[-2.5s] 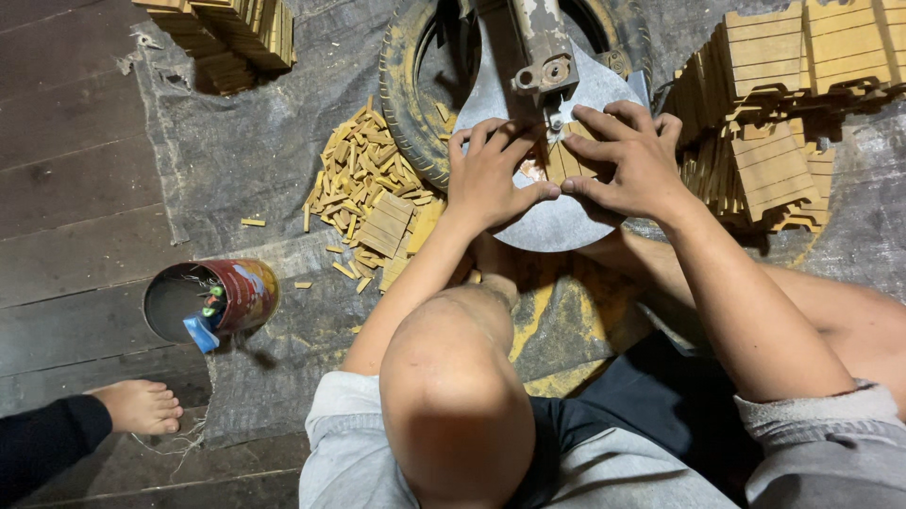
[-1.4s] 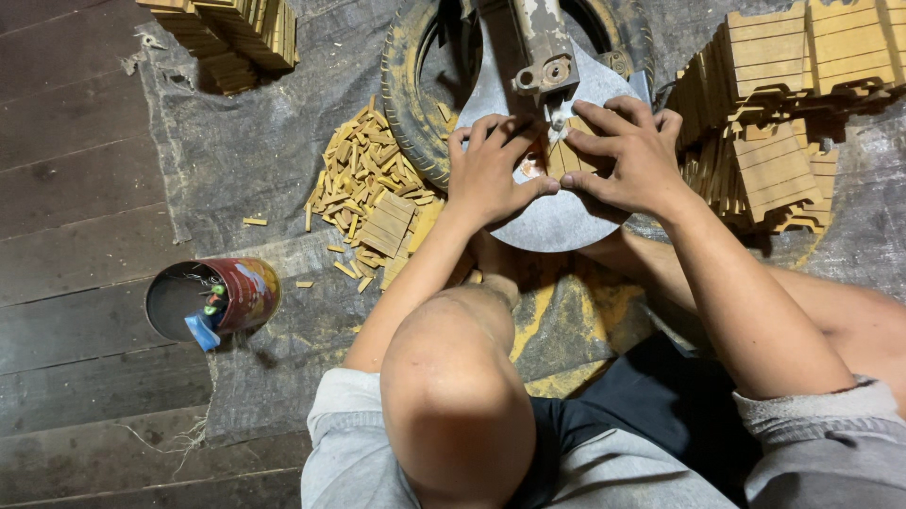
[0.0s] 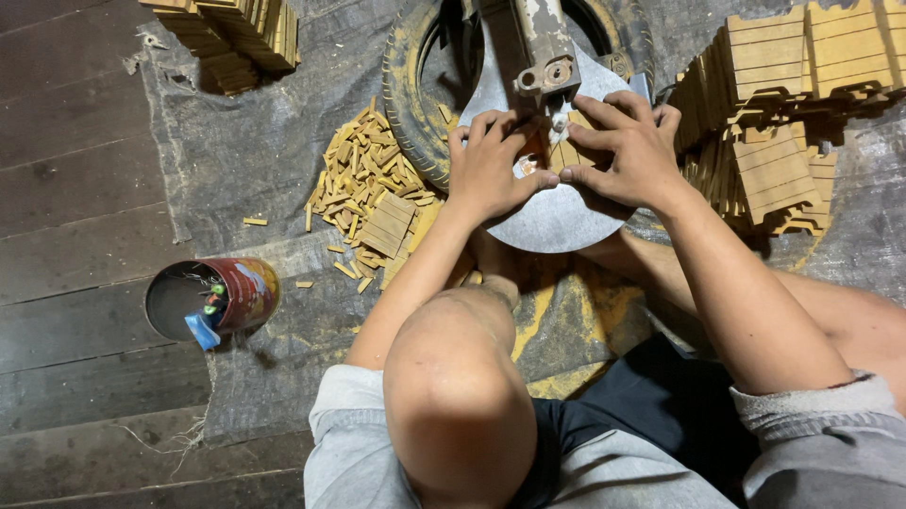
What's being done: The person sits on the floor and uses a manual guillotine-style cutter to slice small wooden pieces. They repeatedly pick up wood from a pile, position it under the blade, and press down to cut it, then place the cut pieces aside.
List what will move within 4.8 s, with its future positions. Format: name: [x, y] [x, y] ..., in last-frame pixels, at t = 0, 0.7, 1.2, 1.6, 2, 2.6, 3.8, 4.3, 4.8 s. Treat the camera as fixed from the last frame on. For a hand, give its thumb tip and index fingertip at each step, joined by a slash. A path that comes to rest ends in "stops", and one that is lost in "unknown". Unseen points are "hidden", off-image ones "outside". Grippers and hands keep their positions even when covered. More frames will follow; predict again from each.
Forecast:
lined wooden tile with notched edges: [569, 148] [568, 145] [567, 142] [566, 139] [566, 134] [550, 128] [617, 187] [572, 199] [558, 196]
left hand: [561, 178]/[532, 138] [559, 173]/[530, 138] [559, 171]/[533, 138] [561, 169]/[539, 131] [564, 172]/[527, 139] [537, 153]/[506, 139] [509, 164]/[499, 148] [542, 199]/[540, 171] [541, 202]/[540, 170]
right hand: [561, 174]/[564, 134] [561, 171]/[564, 134] [562, 168]/[566, 132] [562, 165]/[566, 133] [558, 159]/[562, 136] [558, 146]/[560, 116] [629, 204]/[641, 193] [556, 242]/[577, 196] [548, 225]/[560, 190]

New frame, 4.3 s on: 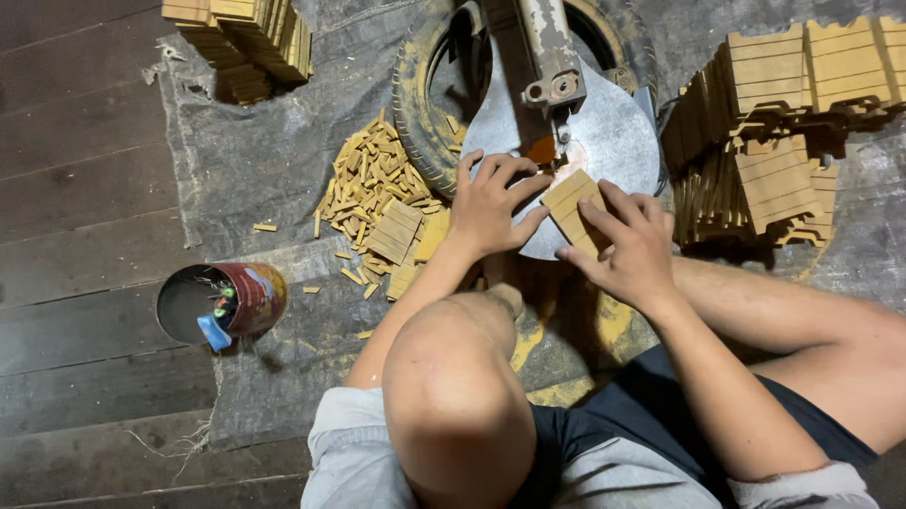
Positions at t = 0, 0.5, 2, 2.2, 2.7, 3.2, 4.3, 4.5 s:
lined wooden tile with notched edges: [578, 209] [564, 206] [564, 198] [564, 196] [567, 191] [577, 180] [580, 168] [579, 166]
left hand: [548, 208]/[546, 182] [547, 211]/[546, 180] [546, 206]/[544, 176] [545, 206]/[544, 176] [539, 202]/[543, 176] [553, 205]/[543, 163] [566, 201]/[541, 163] [566, 199]/[542, 164]
right hand: [561, 251]/[583, 206] [554, 235]/[566, 200] [554, 228]/[563, 193] [557, 226]/[565, 192] [571, 222]/[569, 185] [584, 214]/[572, 178] [574, 194]/[573, 163] [574, 193]/[573, 161]

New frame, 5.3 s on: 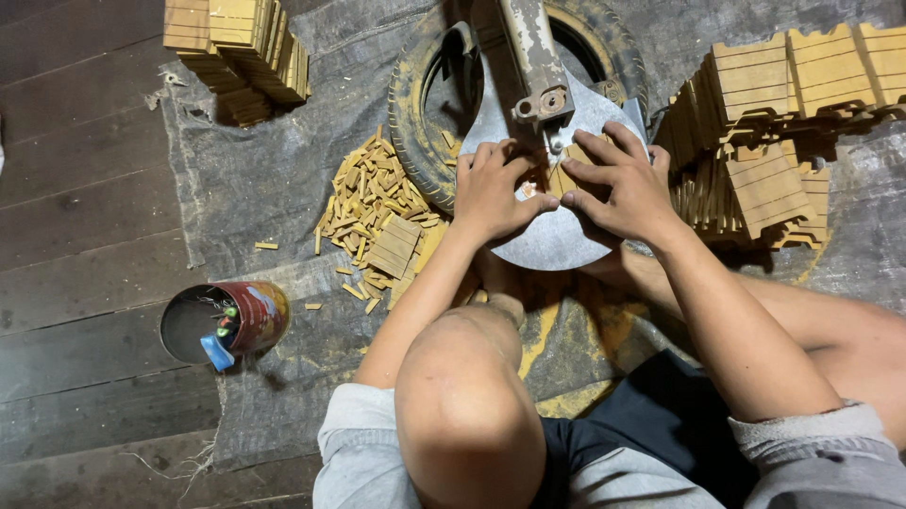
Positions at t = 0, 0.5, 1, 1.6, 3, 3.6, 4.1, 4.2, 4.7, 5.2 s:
lined wooden tile with notched edges: [571, 171] [567, 169] [567, 166] [567, 163] [558, 142] [556, 142] [555, 146] [555, 145] [573, 124] outside
left hand: [559, 203]/[535, 173] [557, 201]/[534, 169] [556, 198]/[535, 169] [554, 195]/[532, 165] [532, 178]/[513, 174] [535, 177]/[514, 174] [537, 173]/[515, 170] [536, 173]/[516, 168] [529, 185]/[527, 177] [452, 274]/[437, 260]
right hand: [567, 198]/[563, 168] [566, 196]/[564, 165] [566, 194]/[564, 164] [566, 186]/[563, 162] [566, 157]/[565, 132] [565, 151]/[566, 126] [570, 149]/[567, 130] [570, 149]/[567, 130] [566, 133]/[564, 82] outside

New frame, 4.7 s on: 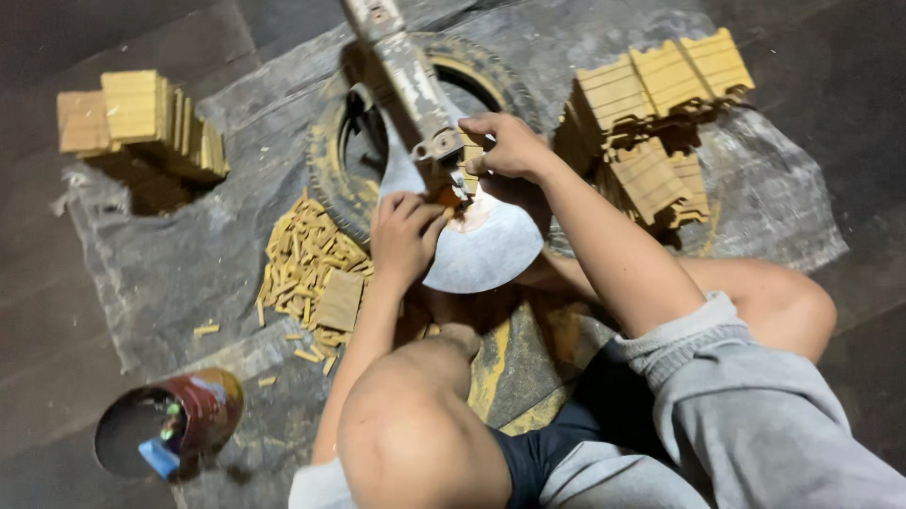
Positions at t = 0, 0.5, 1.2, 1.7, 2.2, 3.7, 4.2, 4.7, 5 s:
lined wooden tile with notched edges: [474, 158] [796, 146] hidden hidden hidden hidden hidden hidden hidden
lined wooden tile: hidden [400, 331] [400, 331] [383, 338] [354, 310] [468, 243] stops
left hand: [446, 219]/[443, 212] [396, 317]/[379, 306] [418, 342]/[387, 318] [415, 354]/[390, 326] [352, 326]/[350, 310] [459, 252]/[454, 224] stops
right hand: [469, 167]/[457, 124] [820, 135]/[893, 83] unknown

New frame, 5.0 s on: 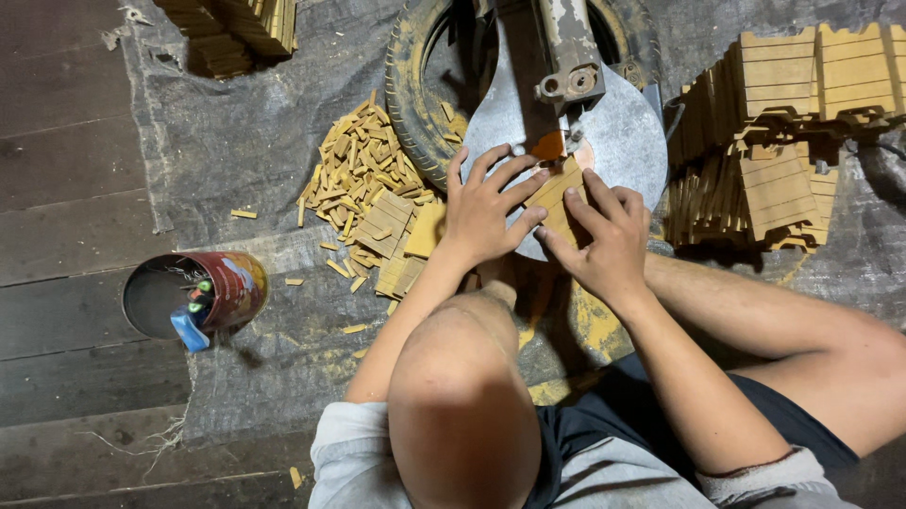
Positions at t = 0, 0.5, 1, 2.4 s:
lined wooden tile: [559, 201] [563, 199] [563, 196] [592, 180]
left hand: [547, 210]/[547, 177] [552, 212]/[548, 177] [553, 210]/[547, 176] [578, 219]/[553, 167]
right hand: [544, 230]/[567, 196] [548, 229]/[569, 192] [550, 228]/[569, 191] [589, 216]/[587, 169]

